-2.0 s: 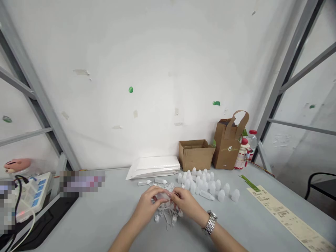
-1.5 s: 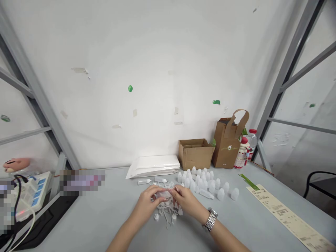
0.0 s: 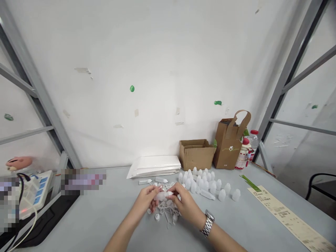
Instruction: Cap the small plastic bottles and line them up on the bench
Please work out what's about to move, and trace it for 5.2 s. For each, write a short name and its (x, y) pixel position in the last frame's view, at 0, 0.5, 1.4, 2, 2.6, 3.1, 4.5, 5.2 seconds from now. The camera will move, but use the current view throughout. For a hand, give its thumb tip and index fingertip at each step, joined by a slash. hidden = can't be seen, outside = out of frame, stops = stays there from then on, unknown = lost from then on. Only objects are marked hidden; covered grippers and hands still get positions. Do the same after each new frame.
small translucent plastic bottle: (162, 195) (163, 188) (158, 185) (158, 186) hidden hidden hidden hidden
small translucent plastic bottle: (145, 182) (145, 182) hidden hidden (145, 181) (145, 183) (163, 193) (164, 191)
left hand: (162, 184)/(162, 193) (160, 184)/(160, 186) (159, 184)/(157, 187) (160, 185)/(157, 183) (148, 185)/(150, 178) (144, 185)/(145, 182) (169, 198)/(168, 187) (167, 195)/(166, 187)
right hand: (170, 194)/(170, 194) (168, 195)/(166, 188) (182, 179)/(178, 183) (169, 192)/(167, 181) (187, 180)/(189, 185) (189, 185)/(190, 187) (178, 183)/(179, 192) (173, 186)/(175, 194)

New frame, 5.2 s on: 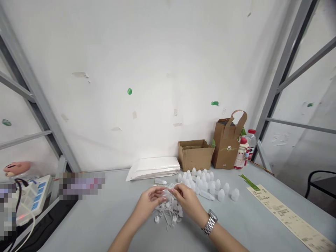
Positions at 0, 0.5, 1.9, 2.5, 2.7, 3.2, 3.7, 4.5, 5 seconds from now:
small translucent plastic bottle: (163, 193) (164, 197) (163, 195) (161, 202) (160, 205) (162, 197) (161, 191) (163, 199) (164, 200)
left hand: (166, 197)/(166, 189) (165, 200)/(168, 194) (165, 194)/(166, 190) (162, 195)/(164, 195) (160, 199)/(163, 201) (162, 195)/(162, 196) (159, 187)/(157, 195) (166, 196)/(167, 197) (169, 200)/(166, 204)
right hand: (172, 187)/(175, 196) (172, 192)/(174, 201) (170, 192)/(172, 198) (169, 197)/(168, 199) (169, 199)/(167, 200) (168, 193)/(168, 195) (171, 192)/(170, 190) (173, 184)/(174, 191) (181, 178)/(181, 185)

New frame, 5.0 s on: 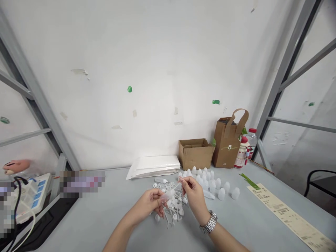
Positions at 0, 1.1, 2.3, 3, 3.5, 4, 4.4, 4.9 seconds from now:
small translucent plastic bottle: (161, 180) (161, 180) (159, 180) (167, 186) (165, 195) stops
left hand: (170, 198)/(167, 202) (164, 188)/(165, 180) (153, 186)/(157, 179) (163, 187)/(166, 184) (167, 196)/(172, 192) (166, 195)/(168, 191) (167, 196)/(170, 196) (170, 196)/(168, 193)
right hand: (182, 177)/(181, 184) (184, 180)/(186, 184) (185, 175)/(187, 183) (176, 180)/(180, 192) (176, 182)/(180, 193) (174, 184)/(173, 187) (172, 189)/(174, 197) (171, 187)/(173, 197)

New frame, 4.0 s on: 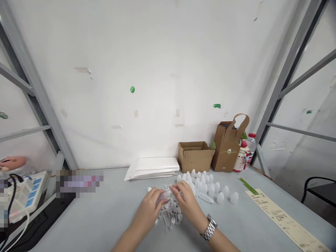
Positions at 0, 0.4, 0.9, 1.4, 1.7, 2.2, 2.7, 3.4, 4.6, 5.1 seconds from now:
small translucent plastic bottle: (164, 197) (166, 198) (164, 197) (163, 198) (163, 195) (153, 184) (165, 194) (152, 185) hidden hidden
left hand: (165, 198)/(167, 194) (165, 198)/(168, 199) (169, 199)/(167, 196) (164, 188)/(161, 199) (167, 189)/(167, 192) (154, 180)/(154, 183) (169, 194)/(167, 194) (156, 182)/(153, 188) (157, 185)/(160, 185) (154, 184)/(157, 183)
right hand: (173, 187)/(172, 190) (171, 191)/(173, 200) (171, 189)/(172, 199) (174, 190)/(172, 195) (171, 192)/(172, 200) (172, 193)/(169, 191) (173, 186)/(171, 195) (175, 187)/(171, 190) (194, 180)/(193, 182) (206, 195)/(209, 203)

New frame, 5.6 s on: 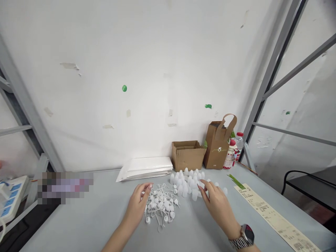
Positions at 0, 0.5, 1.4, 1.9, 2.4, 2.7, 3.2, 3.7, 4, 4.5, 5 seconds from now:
small translucent plastic bottle: (202, 187) (196, 194) (169, 186) (165, 189) (164, 189) (165, 188) (162, 191) (161, 195) stops
small white bottle cap: hidden hidden hidden (152, 185) (150, 184) (148, 183) (150, 185) (154, 190) (157, 189) stops
left hand: (150, 186)/(153, 184) (150, 189)/(153, 187) (158, 190)/(157, 191) (152, 187)/(153, 185) (152, 185)/(150, 186) (149, 182)/(148, 181) (152, 185)/(152, 183) (157, 188)/(155, 188) (159, 189)/(158, 188) (158, 190)/(157, 190) (159, 190)/(161, 186)
right hand: (200, 188)/(199, 183) (193, 192)/(195, 195) (168, 187)/(167, 187) (164, 192)/(164, 189) (164, 193)/(163, 192) (165, 192)/(164, 189) (162, 195)/(160, 192) (161, 200)/(158, 195) (162, 198)/(160, 195) stops

